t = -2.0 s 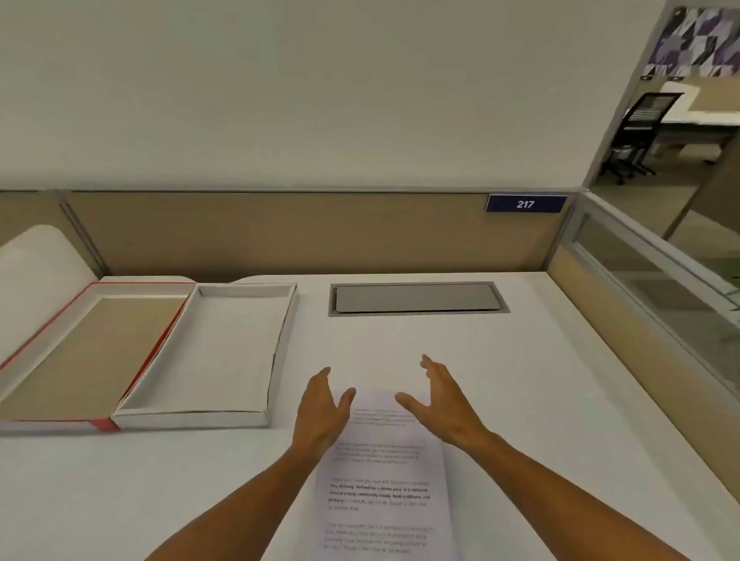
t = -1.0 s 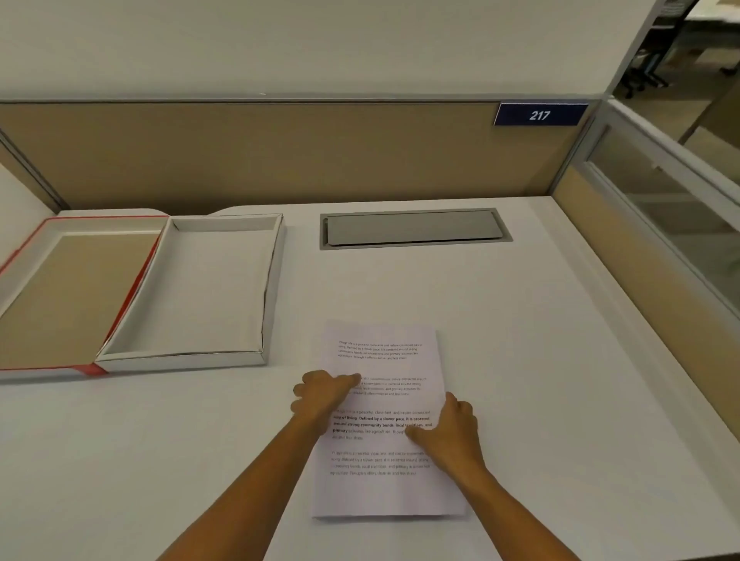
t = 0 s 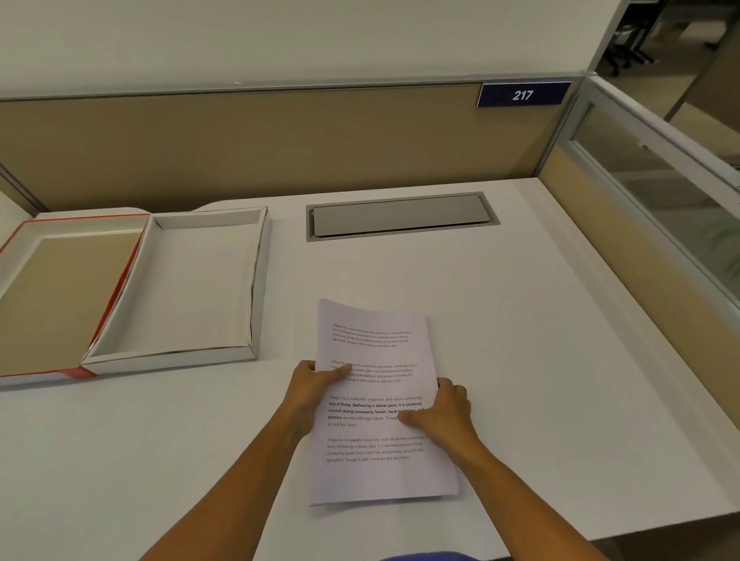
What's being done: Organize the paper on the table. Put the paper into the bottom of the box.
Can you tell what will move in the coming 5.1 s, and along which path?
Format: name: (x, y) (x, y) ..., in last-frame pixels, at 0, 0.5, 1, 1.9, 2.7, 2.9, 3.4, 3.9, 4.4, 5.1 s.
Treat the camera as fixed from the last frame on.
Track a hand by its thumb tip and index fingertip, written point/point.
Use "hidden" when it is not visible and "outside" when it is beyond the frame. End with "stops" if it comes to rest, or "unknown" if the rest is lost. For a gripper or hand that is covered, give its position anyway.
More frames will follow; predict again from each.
stack of printed white paper: (378, 399) (389, 387) (389, 333) (391, 348) (395, 348) (397, 344) (395, 343) (375, 374) (298, 370) (155, 264)
left hand: (353, 371)/(335, 370) (366, 359)/(357, 342) (349, 328)/(338, 308) (350, 348)/(328, 318) (355, 349)/(334, 324) (353, 349)/(332, 318) (344, 364)/(331, 338) (329, 368)/(321, 357) (262, 357)/(245, 350) (141, 263)/(135, 259)
right hand: (395, 414)/(431, 384) (429, 357)/(439, 353) (427, 336)/(426, 323) (425, 342)/(433, 324) (426, 350)/(431, 334) (429, 344)/(432, 327) (432, 360)/(445, 335) (411, 339)/(416, 330) (343, 327)/(342, 332) (212, 248)/(207, 251)

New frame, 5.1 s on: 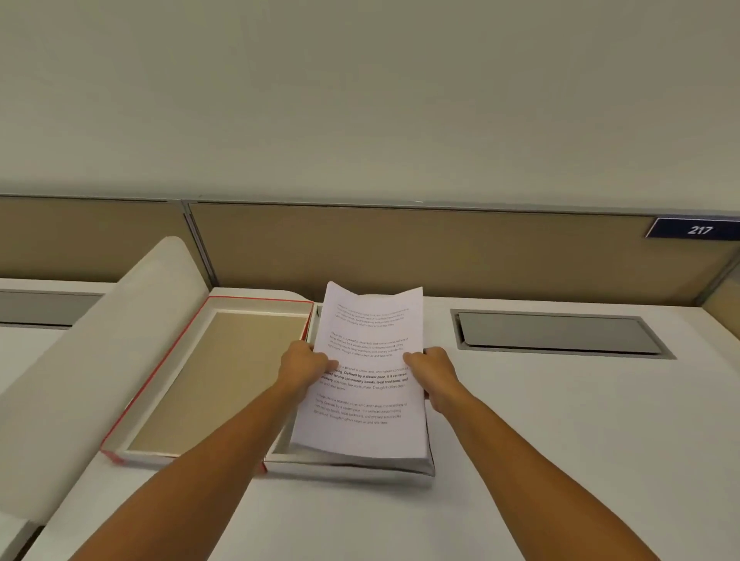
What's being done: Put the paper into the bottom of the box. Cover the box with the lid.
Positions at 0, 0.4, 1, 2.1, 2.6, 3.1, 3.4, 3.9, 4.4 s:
stack of printed white paper: (367, 374) (357, 367) (354, 374) (356, 378) (357, 378) (349, 378) stops
left hand: (338, 364)/(328, 357) (336, 365)/(326, 360) (336, 373)/(324, 369) (329, 373)/(328, 376) (331, 369)/(329, 373) (326, 368)/(322, 355) (251, 384)/(237, 370) (185, 458)/(151, 472) (174, 435)/(124, 432)
right hand: (406, 359)/(400, 361) (399, 360)/(398, 363) (394, 361)/(397, 363) (388, 377)/(399, 370) (390, 375)/(406, 365) (374, 385)/(397, 348) (338, 387)/(356, 346) (260, 399)/(272, 365) (241, 381)/(262, 349)

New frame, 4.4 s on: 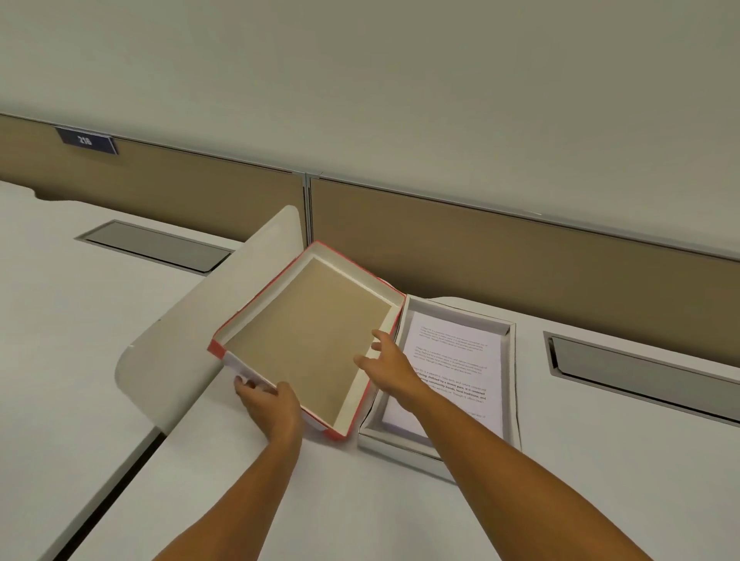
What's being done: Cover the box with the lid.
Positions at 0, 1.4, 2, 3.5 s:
red-edged cardboard box lid: (310, 339) (434, 355) (445, 365) (449, 390)
left hand: (285, 388)/(245, 373) (392, 366)/(368, 368) (400, 367)/(380, 358) (447, 380)/(423, 345)
right hand: (355, 354)/(373, 328) (495, 352)/(513, 347) (508, 374)/(511, 371) (476, 386)/(496, 364)

